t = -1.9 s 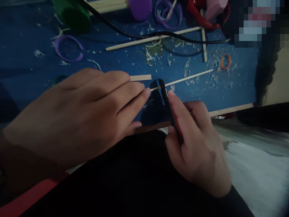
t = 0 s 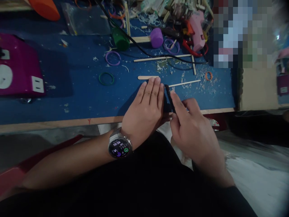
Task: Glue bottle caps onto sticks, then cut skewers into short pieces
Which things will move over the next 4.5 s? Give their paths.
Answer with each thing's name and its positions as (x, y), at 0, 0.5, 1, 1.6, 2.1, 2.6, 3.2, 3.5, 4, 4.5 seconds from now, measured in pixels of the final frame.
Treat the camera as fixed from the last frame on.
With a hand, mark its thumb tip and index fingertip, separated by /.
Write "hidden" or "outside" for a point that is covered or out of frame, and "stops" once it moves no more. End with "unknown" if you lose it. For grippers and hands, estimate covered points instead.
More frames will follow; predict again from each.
red and black utility knife: (172, 104) (171, 104) (170, 104) (167, 103) (168, 104) (168, 102) (168, 103) (167, 102) (166, 101) (168, 104)
left hand: (168, 111)/(164, 83) (167, 111)/(164, 83) (164, 111)/(162, 84) (163, 111)/(164, 83) (163, 111)/(163, 84) (162, 110)/(163, 83) (161, 108)/(162, 84) stops
right hand: (174, 114)/(169, 91) (173, 114)/(169, 91) (172, 114)/(169, 91) (174, 112)/(169, 88) (173, 113)/(169, 89) (172, 112)/(169, 88) (171, 113)/(168, 90) (171, 112)/(168, 87) (171, 108)/(167, 84) (171, 114)/(169, 89)

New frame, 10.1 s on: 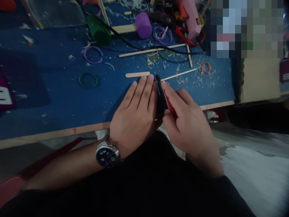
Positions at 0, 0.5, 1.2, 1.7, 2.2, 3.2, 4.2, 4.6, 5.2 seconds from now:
red and black utility knife: (165, 101) (166, 101) (166, 105) (166, 106) (181, 98) (180, 98) (182, 98) (182, 97) (180, 102)
thin wooden skewer: (171, 78) (170, 78) (169, 78) (167, 77) (167, 78) (164, 81) (168, 79) stops
left hand: (160, 111)/(163, 80) (163, 109)/(162, 76) (157, 107)/(158, 79) (158, 108)/(157, 80) (157, 109)/(157, 81) (143, 108)/(146, 80) (134, 106)/(137, 107) (121, 86)/(122, 80) (155, 109)/(154, 82)
right hand: (168, 113)/(158, 82) (168, 111)/(157, 82) (168, 115)/(160, 87) (168, 117)/(160, 89) (185, 110)/(177, 83) (179, 110)/(179, 86) (180, 110)/(182, 87) (180, 110)/(183, 87) (180, 114)/(180, 91)

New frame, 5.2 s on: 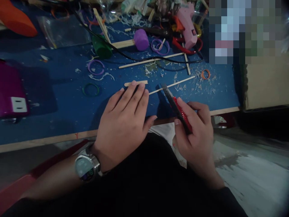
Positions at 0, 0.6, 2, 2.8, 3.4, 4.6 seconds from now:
red and black utility knife: (177, 110) (175, 112) (166, 113) (166, 115) (166, 115) (163, 111)
left hand: (152, 116)/(151, 90) (156, 119)/(153, 91) (161, 118)/(158, 89) (163, 117)/(159, 86) (164, 116)/(158, 86) (160, 112)/(153, 84)
right hand: (178, 121)/(177, 98) (176, 127)/(175, 101) (171, 129)/(162, 101) (170, 128)/(161, 102) (169, 128)/(160, 103) (166, 124)/(157, 100)

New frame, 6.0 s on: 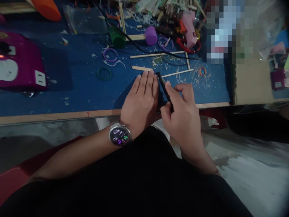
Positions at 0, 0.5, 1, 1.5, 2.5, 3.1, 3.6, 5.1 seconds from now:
red and black utility knife: (166, 93) (167, 98) (179, 98) (187, 87) (172, 43) (163, 43) stops
thin wooden skewer: (169, 75) (169, 76) (169, 76) (170, 74) (190, 67) (180, 41) (160, 61) (157, 78)
left hand: (161, 102)/(159, 75) (162, 104)/(158, 75) (165, 108)/(160, 75) (166, 106)/(157, 76) (156, 68)/(151, 80) (150, 61)/(152, 71) (147, 65)/(147, 77) (154, 73)/(145, 89)
right hand: (168, 104)/(161, 83) (170, 111)/(166, 90) (180, 112)/(179, 88) (186, 102)/(186, 76) (168, 49)/(158, 39) (179, 41)/(168, 38) unknown

